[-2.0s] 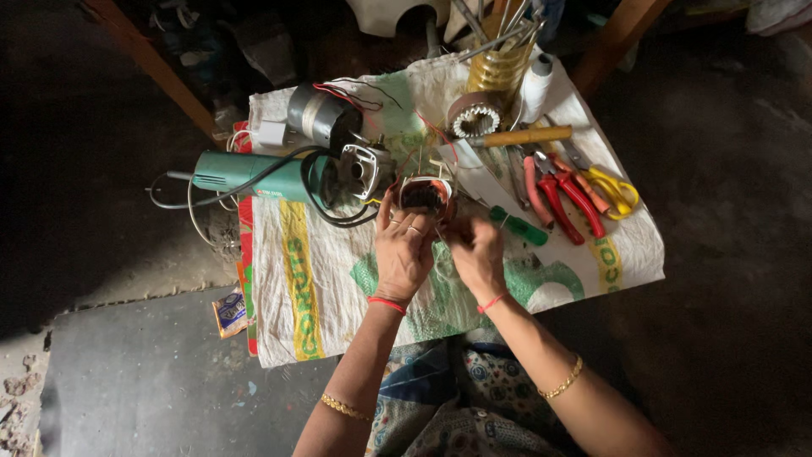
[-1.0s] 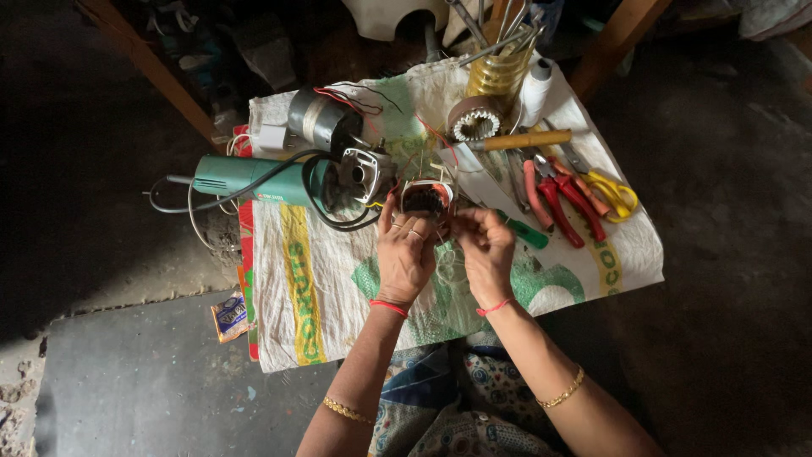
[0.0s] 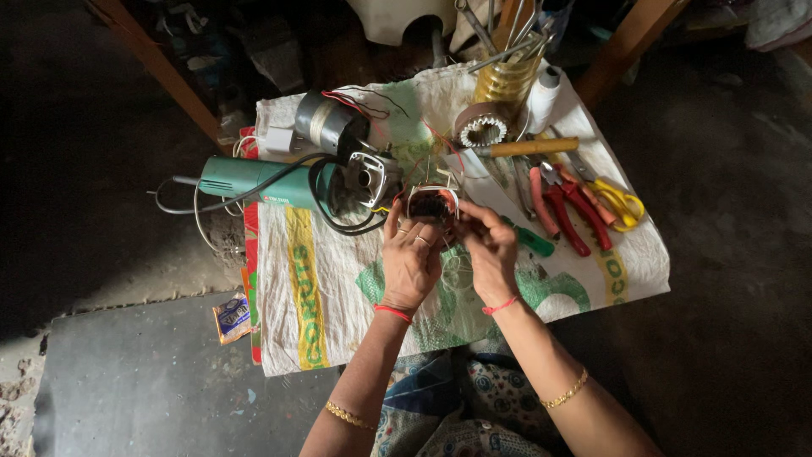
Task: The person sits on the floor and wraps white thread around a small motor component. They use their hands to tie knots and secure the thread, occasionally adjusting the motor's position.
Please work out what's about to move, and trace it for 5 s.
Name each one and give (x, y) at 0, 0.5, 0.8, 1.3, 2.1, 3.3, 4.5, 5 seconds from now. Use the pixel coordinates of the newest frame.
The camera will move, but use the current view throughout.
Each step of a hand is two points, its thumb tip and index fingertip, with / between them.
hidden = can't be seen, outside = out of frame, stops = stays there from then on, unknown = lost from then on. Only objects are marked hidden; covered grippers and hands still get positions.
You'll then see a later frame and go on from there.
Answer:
length of white thread: (453, 268) (451, 267) (461, 264) (461, 263) (466, 268) (461, 273) (458, 263) (469, 234)
right hand: (461, 230)/(461, 209) (463, 226)/(459, 212) (484, 233)/(485, 221) (450, 325)/(457, 299) (482, 173)/(477, 176) (471, 258)/(479, 256) (471, 260)/(461, 248) (471, 260)/(461, 244)

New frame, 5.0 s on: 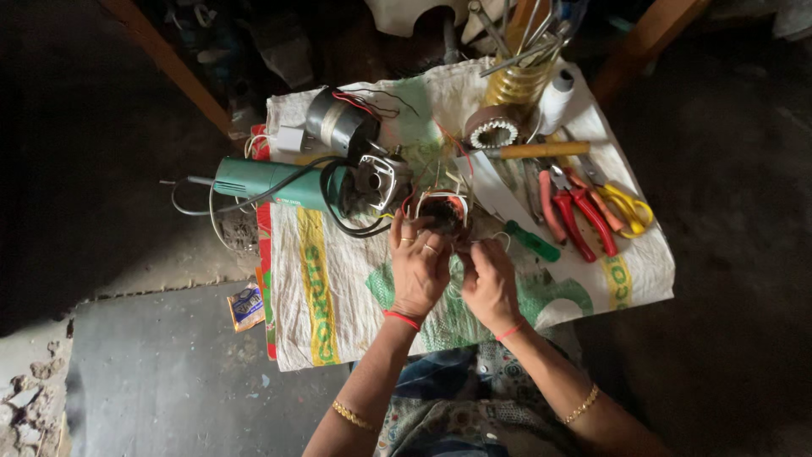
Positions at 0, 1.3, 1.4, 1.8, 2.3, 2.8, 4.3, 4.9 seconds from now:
length of white thread: (476, 240) (471, 241) (470, 240) (477, 251) (476, 254) (472, 254) (479, 280) (480, 279)
right hand: (477, 266)/(467, 250) (463, 249)/(468, 251) (464, 251)/(468, 251) (456, 269)/(469, 259) (462, 264)/(461, 262) (468, 260)/(461, 251) (441, 222)/(433, 221) (441, 216)/(441, 218)

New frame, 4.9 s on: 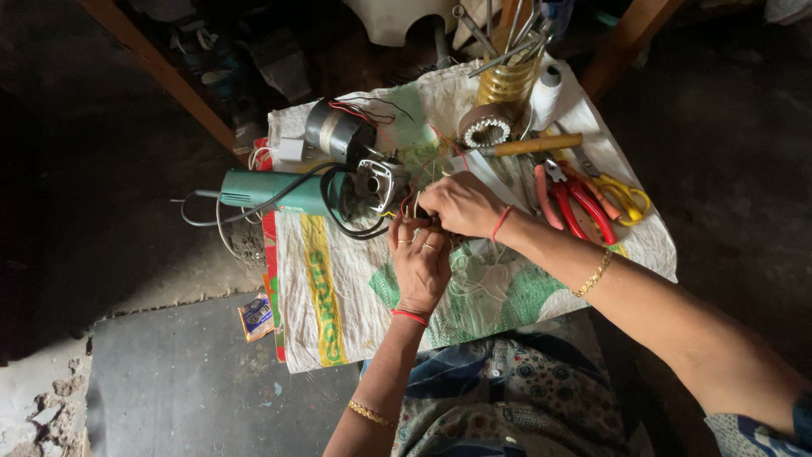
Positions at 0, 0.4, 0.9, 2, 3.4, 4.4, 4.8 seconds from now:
length of white thread: (478, 269) (447, 222) (568, 194) (576, 187) (571, 195) (567, 196) (562, 194)
left hand: (446, 238)/(442, 239) (448, 241)/(445, 237) (445, 240)/(443, 235) (445, 239)/(444, 234) (443, 236)/(442, 235) (452, 238)/(448, 232) (463, 227)/(440, 230)
right hand: (436, 210)/(437, 212) (462, 136)/(453, 143) (721, 104)/(736, 68) (687, 150)/(687, 146) (475, 227)/(477, 207) (422, 190)/(438, 207) (413, 195)/(437, 208)

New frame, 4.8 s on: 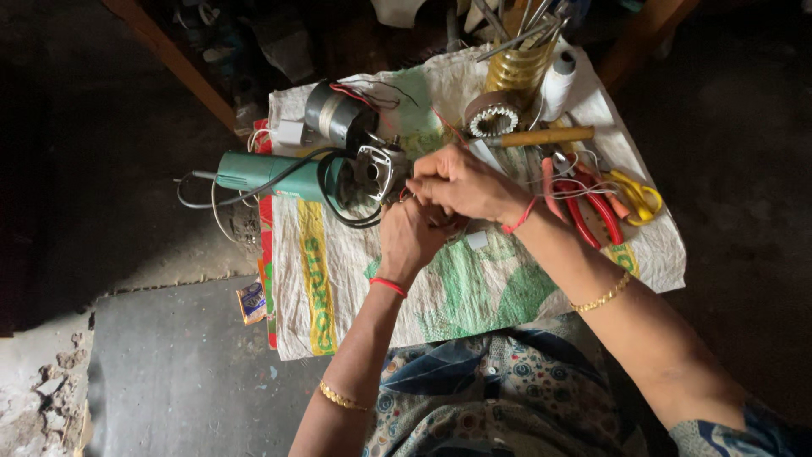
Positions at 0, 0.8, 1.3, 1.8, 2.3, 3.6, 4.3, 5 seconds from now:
small motor stator with copper windings: (441, 215) (431, 198) (430, 203) (428, 202) (427, 205) (436, 204) stops
length of white thread: (565, 192) (573, 197) (566, 187) (569, 188) (567, 188) (561, 205) (556, 212) (555, 211)
left hand: (461, 222)/(437, 223) (450, 219)/(448, 214) (453, 233)/(446, 216) (444, 227)/(445, 221) (436, 233)/(438, 230) stops
right hand: (408, 187)/(433, 201) (423, 231)/(424, 223) (477, 211)/(484, 218) (461, 225)/(468, 221) (451, 226)/(462, 222) (462, 271)/(454, 272) (451, 235)/(465, 227) (467, 234)/(464, 226)

